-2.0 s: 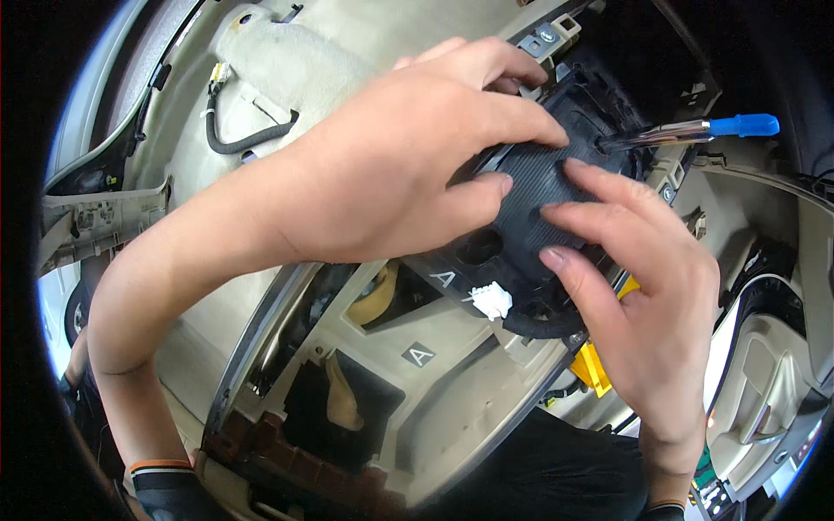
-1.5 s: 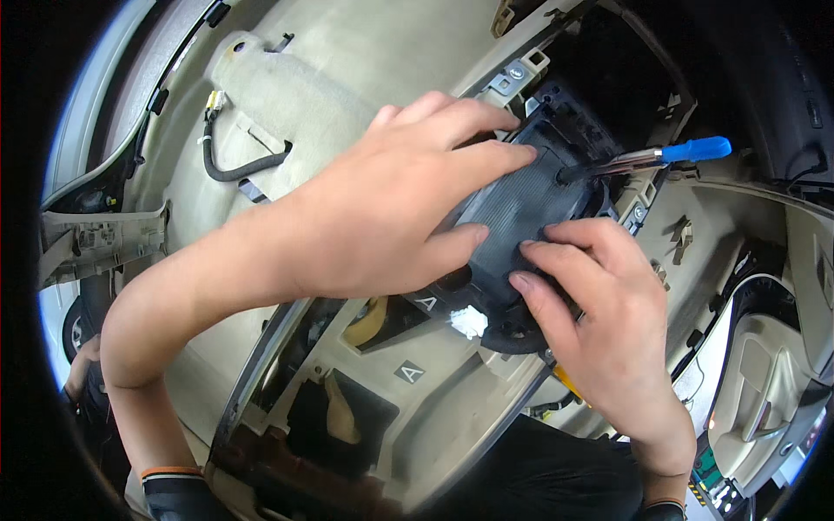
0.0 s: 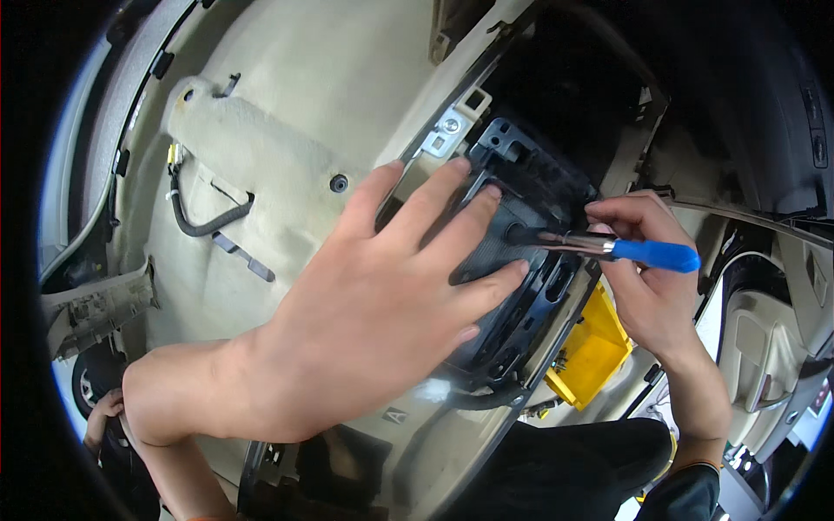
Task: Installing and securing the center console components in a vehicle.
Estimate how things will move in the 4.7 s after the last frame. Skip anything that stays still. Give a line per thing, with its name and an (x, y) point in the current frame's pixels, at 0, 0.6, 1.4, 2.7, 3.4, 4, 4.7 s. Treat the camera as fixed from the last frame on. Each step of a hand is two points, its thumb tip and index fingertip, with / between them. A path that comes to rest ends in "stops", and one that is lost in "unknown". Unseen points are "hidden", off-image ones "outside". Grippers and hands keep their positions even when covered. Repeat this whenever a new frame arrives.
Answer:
black plastic shifter frame marked A1: (528, 267) (544, 236) (555, 146) hidden (535, 266) (538, 271) (540, 273)
dark gray ribbed slide cover: (493, 258) (513, 221) hidden hidden (496, 284) (504, 278) (514, 268)
left hand: (463, 331)/(515, 273) (466, 337)/(509, 278) (499, 293)/(499, 253) (517, 299)/(525, 242) (428, 286)/(464, 233) (472, 318)/(491, 230) (476, 295)/(493, 230)
right hand: (594, 236)/(590, 216) (591, 283)/(595, 238) (612, 281)/(642, 242) (608, 286)/(617, 255) (585, 286)/(586, 246) (587, 279)/(583, 235) (572, 299)/(565, 276)

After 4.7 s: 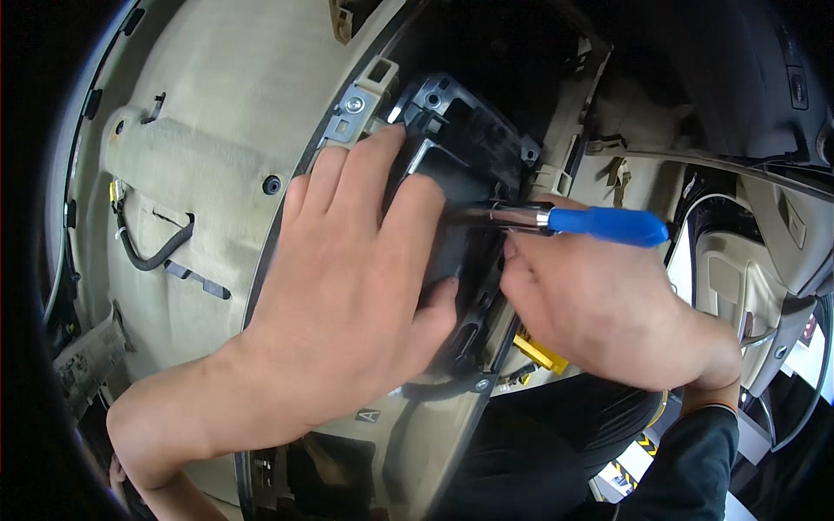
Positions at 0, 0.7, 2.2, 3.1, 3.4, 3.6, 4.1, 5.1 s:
black plastic shifter frame marked A1: (482, 247) (475, 251) (473, 254) (474, 251) (480, 252) (471, 251) (441, 270) (403, 290)
dark gray ribbed slide cover: (451, 247) (449, 252) (442, 258) (450, 256) (455, 264) (447, 269) (421, 266) (396, 311)
left hand: (416, 282)/(420, 211) (408, 267)/(415, 209) (392, 286)/(437, 188) (403, 286)/(429, 193) (397, 285)/(442, 185) (374, 296)/(416, 218) (316, 392)/(352, 361) (320, 382)/(339, 357)
right hand: (524, 270)/(513, 245) (503, 235)/(499, 218) (525, 247)/(511, 211) (499, 312)/(490, 279) (489, 359)/(443, 337) (489, 358)/(440, 340) (498, 356)/(450, 341) (478, 333)/(418, 283)

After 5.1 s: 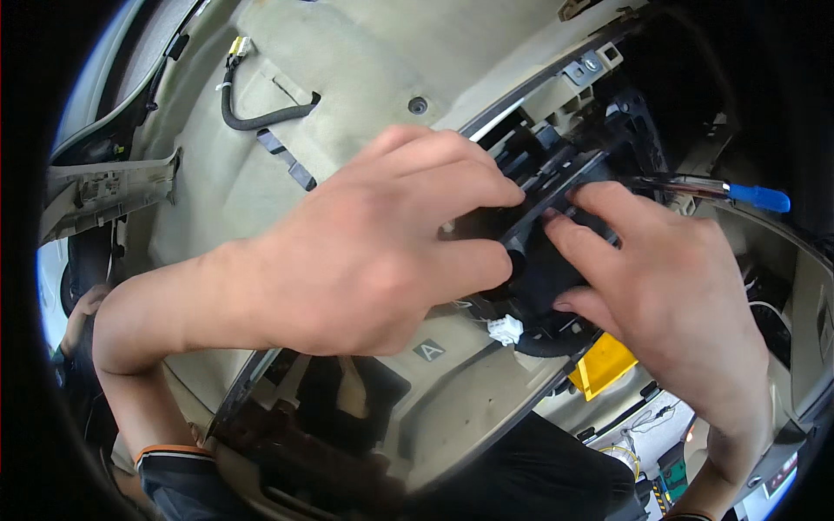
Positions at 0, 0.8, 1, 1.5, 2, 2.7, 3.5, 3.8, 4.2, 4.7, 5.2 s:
black plastic shifter frame marked A1: (560, 228) (567, 239) (573, 241) (572, 252) (596, 259) (819, 247) (778, 381) (643, 360) (616, 340) (617, 336) hidden
dark gray ribbed slide cover: (554, 241) (563, 227) (574, 233) (598, 220) (635, 240) (601, 203) (630, 207) (623, 207) (597, 213) (602, 204) (601, 237)
black cable with white connector: (534, 345) (534, 345) (534, 345) (534, 345) (534, 345) (534, 345) (534, 345) (534, 345) (534, 345) (534, 345) (542, 375)
left hand: (426, 285)/(471, 263) (442, 295)/(494, 280) (460, 290)/(514, 278) (467, 235)/(514, 235) (527, 223)/(639, 153) (519, 258)/(571, 257) (601, 174)/(621, 167) (558, 219)/(585, 207) (498, 257)/(532, 241) (552, 230)/(548, 212) (586, 256)/(567, 244)
right hand: (589, 303)/(569, 231) (564, 334)/(579, 271) (576, 347)/(606, 293) (557, 389)/(588, 314) (574, 416)/(654, 317) (789, 384)/(787, 249) (744, 497)/(741, 457) (611, 420)/(634, 404) (592, 386)/(611, 376) (612, 380)/(626, 350) (525, 355)/(535, 337)

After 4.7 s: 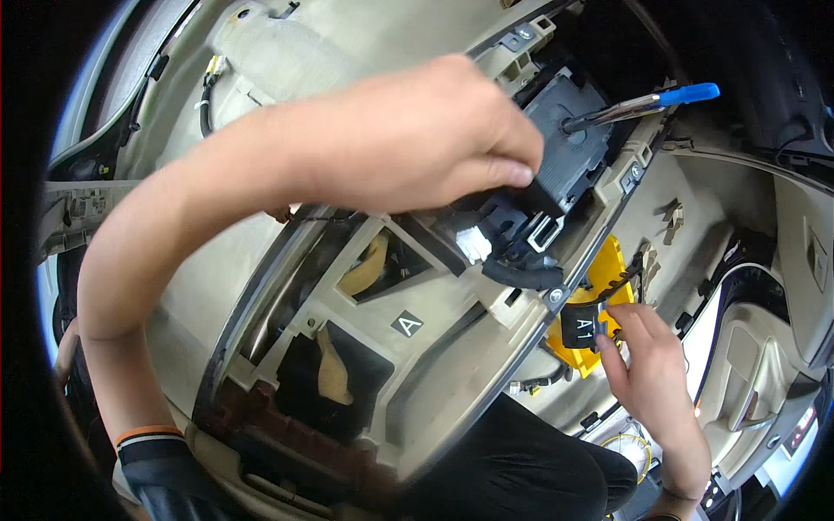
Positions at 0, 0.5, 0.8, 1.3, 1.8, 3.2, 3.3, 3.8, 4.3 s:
black plastic shifter frame marked A1: (602, 302) hidden hidden hidden (569, 326) stops
dark gray ribbed slide cover: (554, 154) (548, 166) (556, 176) (530, 174) (529, 180) (546, 160) (551, 160) (562, 166) (554, 175)
black cable with white connector: (502, 271) (525, 329) (521, 317) stops
left hand: (509, 183)/(505, 170) (533, 176)/(518, 179) (447, 214)/(435, 186) (402, 247)/(431, 217) (398, 202)/(423, 178) (464, 194)/(462, 182) (473, 186)/(465, 173) (477, 185)/(482, 169) (435, 221)/(444, 201)
right hand: (605, 348)/(614, 315) (505, 320)/(510, 292) (552, 252)/(562, 230) (530, 280)/(540, 242) (555, 228)/(547, 215) (554, 247)/(545, 235) (557, 246)/(546, 234) (562, 220)/(552, 216) (564, 202)/(557, 206)

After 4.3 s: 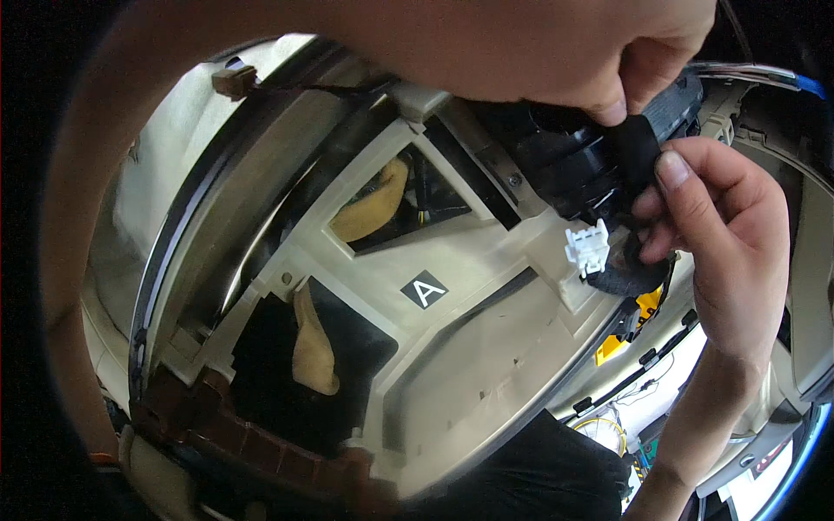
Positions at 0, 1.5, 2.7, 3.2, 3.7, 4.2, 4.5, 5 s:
dark gray ribbed slide cover: (658, 120) (619, 96) (617, 106) (620, 104) (616, 107) (615, 105) (613, 103) (613, 97)
left hand: (499, 139)/(512, 116) (441, 196)/(519, 184) (488, 241)/(529, 211) (497, 246)/(527, 215) (503, 247)/(519, 211) (473, 246)/(528, 210) (476, 241)/(528, 209) (475, 230)/(515, 199)
right hand: (658, 158)/(639, 162) (708, 134)/(705, 109) (695, 100)/(683, 95) (700, 97)/(689, 90) (665, 107)/(662, 96) (681, 147)/(665, 84) (674, 134)/(661, 80) (663, 123)/(670, 88)

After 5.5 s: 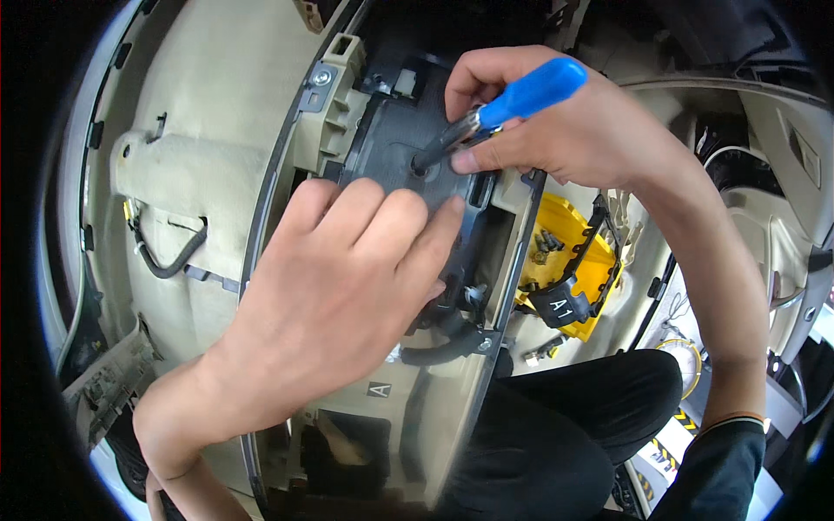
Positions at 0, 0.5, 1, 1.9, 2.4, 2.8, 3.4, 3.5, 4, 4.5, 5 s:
dark gray ribbed slide cover: (404, 182) (401, 203) (402, 206) (406, 194) (408, 193) (410, 197) (423, 229) (424, 225) (418, 215) (409, 209) (403, 209)
left hand: (404, 289)/(443, 213) (385, 310)/(436, 216) (389, 310)/(435, 215) (377, 257)/(438, 202) (391, 267)/(441, 203) (393, 258)/(442, 193) (387, 210)/(430, 191) (379, 211)/(419, 193) (362, 292)/(397, 200) (379, 222)/(382, 162) (391, 205)/(397, 141)
right hand: (459, 165)/(465, 116) (454, 169)/(460, 122) (453, 170)/(461, 124) (476, 177)/(472, 136) (479, 170)/(465, 139) (471, 141)/(464, 123) (505, 339)/(476, 296) (477, 349)/(438, 296) (455, 376)/(417, 296) (444, 380)/(412, 297) (452, 367)/(429, 292)

